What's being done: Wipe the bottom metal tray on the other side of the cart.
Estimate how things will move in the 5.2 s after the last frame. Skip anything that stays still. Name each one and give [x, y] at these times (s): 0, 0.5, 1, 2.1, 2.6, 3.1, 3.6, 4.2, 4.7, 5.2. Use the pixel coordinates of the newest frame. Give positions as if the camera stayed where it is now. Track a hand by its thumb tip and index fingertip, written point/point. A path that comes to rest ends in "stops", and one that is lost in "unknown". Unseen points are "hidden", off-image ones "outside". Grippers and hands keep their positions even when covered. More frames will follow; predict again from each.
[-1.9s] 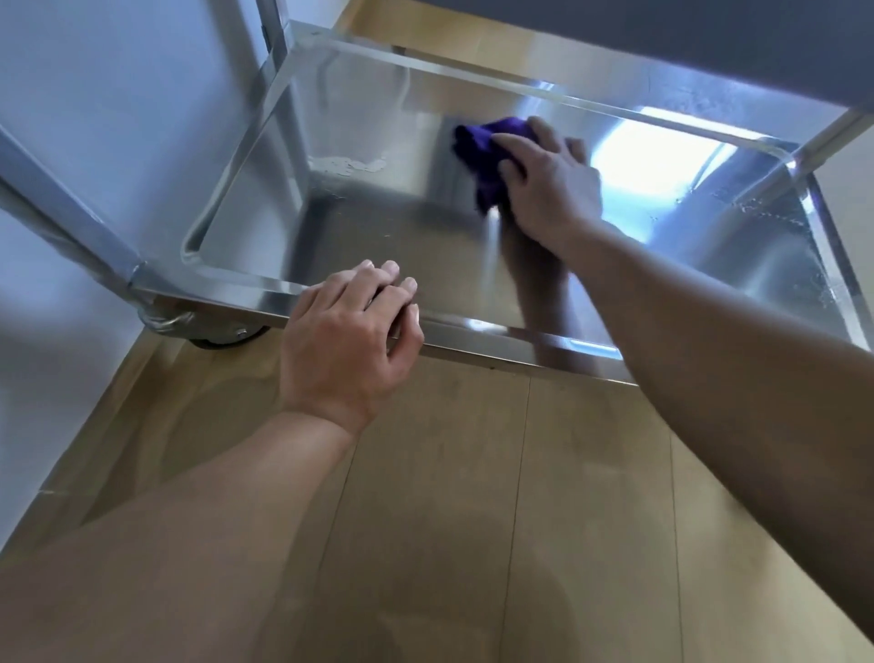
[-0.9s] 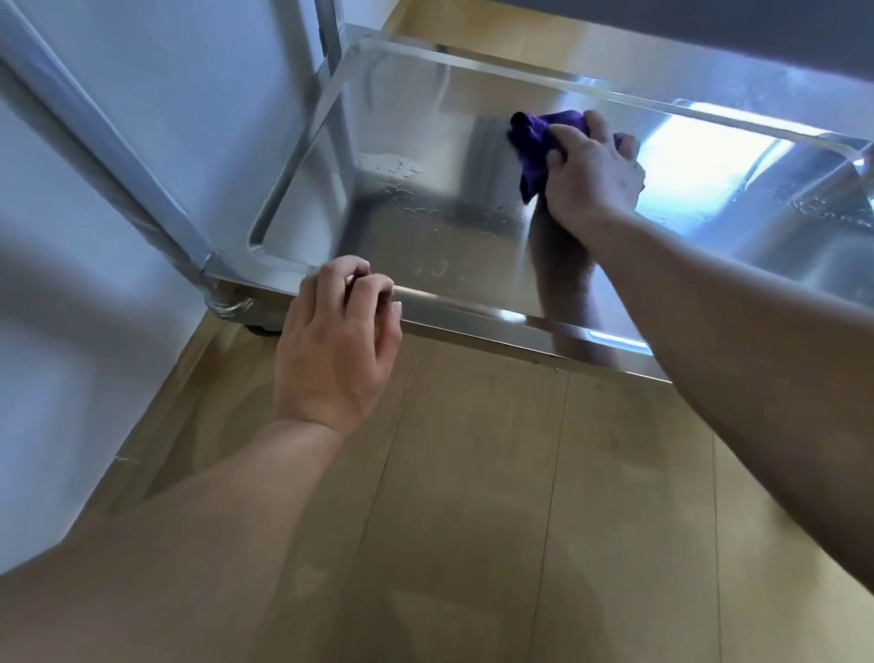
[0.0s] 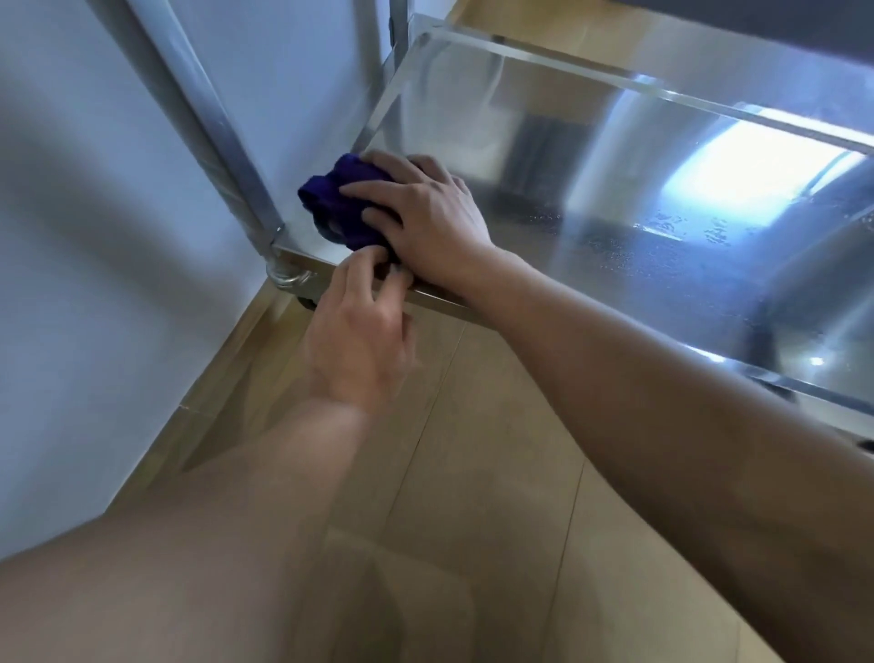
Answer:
purple cloth: [347, 201] [450, 216] [388, 181] [465, 211] [672, 279] outside [867, 234] outside [762, 174] [796, 189]
left hand: [396, 312]/[397, 278] [391, 310]/[405, 260] [391, 317]/[400, 262] [473, 310]/[480, 283] [615, 333]/[600, 320] [719, 357]/[704, 347] [720, 353]/[705, 330] stops
right hand: [365, 207]/[339, 187] [465, 221]/[447, 196] [398, 188]/[377, 161] [479, 225]/[464, 198] [690, 294]/[677, 261] outside outside/[866, 224] outside [773, 185]/[757, 160] [807, 199]/[790, 181]

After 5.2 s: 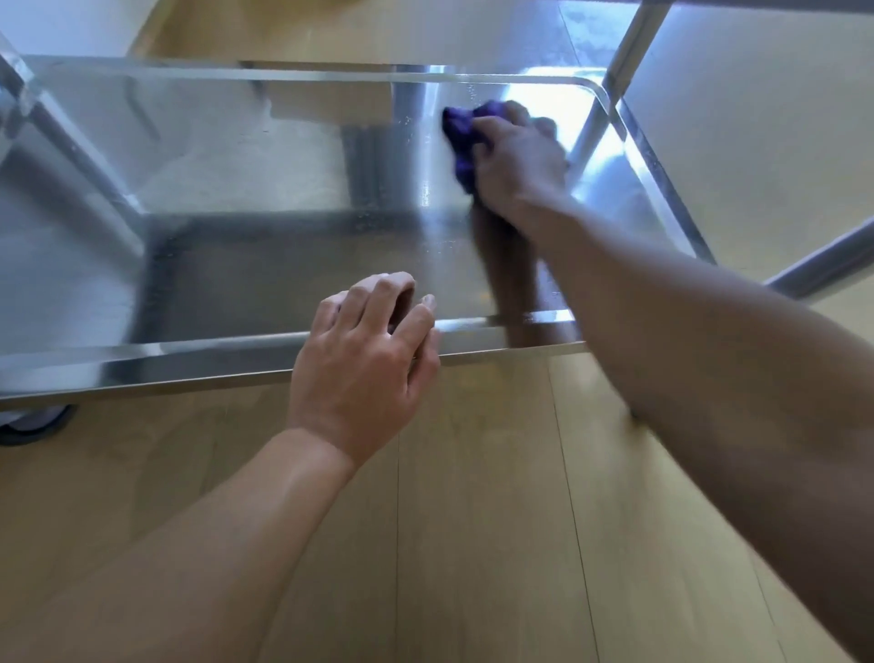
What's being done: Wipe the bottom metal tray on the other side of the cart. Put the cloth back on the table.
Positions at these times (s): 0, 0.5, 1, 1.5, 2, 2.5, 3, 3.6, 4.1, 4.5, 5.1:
purple cloth: [474, 138] [472, 143] [275, 168] [55, 210] [125, 174] [140, 189] [35, 278] [175, 387] hidden hidden hidden
left hand: [421, 326]/[416, 306] [426, 331]/[420, 312] [290, 331]/[289, 306] [125, 365]/[117, 325] [125, 365]/[122, 325] [112, 373]/[107, 336] [50, 380]/[51, 369] [36, 410]/[35, 430] unknown
right hand: [483, 145]/[470, 132] [487, 147]/[477, 137] [295, 176]/[275, 150] [72, 216]/[47, 194] [125, 182]/[116, 161] [150, 190]/[141, 168] [47, 287]/[30, 265] [191, 413]/[184, 367] unknown

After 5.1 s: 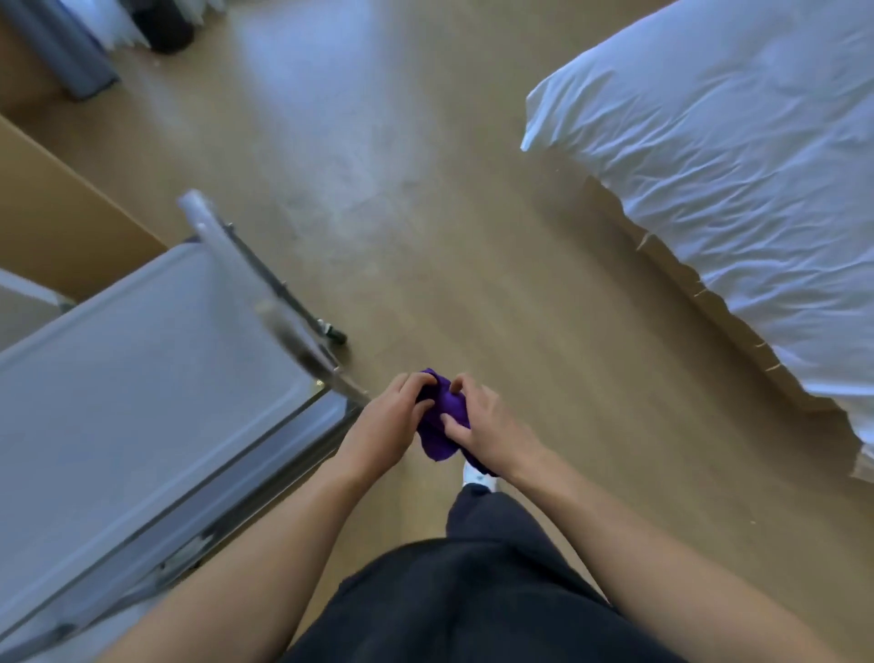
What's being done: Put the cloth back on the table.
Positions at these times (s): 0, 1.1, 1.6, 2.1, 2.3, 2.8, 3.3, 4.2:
purple cloth: [441, 414] [403, 90] [326, 35] [215, 6] outside outside outside outside
left hand: [430, 398]/[434, 378] [377, 39]/[394, 32] [314, 40]/[309, 31] [198, 12]/[186, 11] [127, 7]/outside outside outside outside
right hand: [443, 415]/[452, 394] [401, 83]/[413, 82] [319, 9]/[305, 0] [226, 6]/[220, 3] [159, 2]/outside outside outside outside

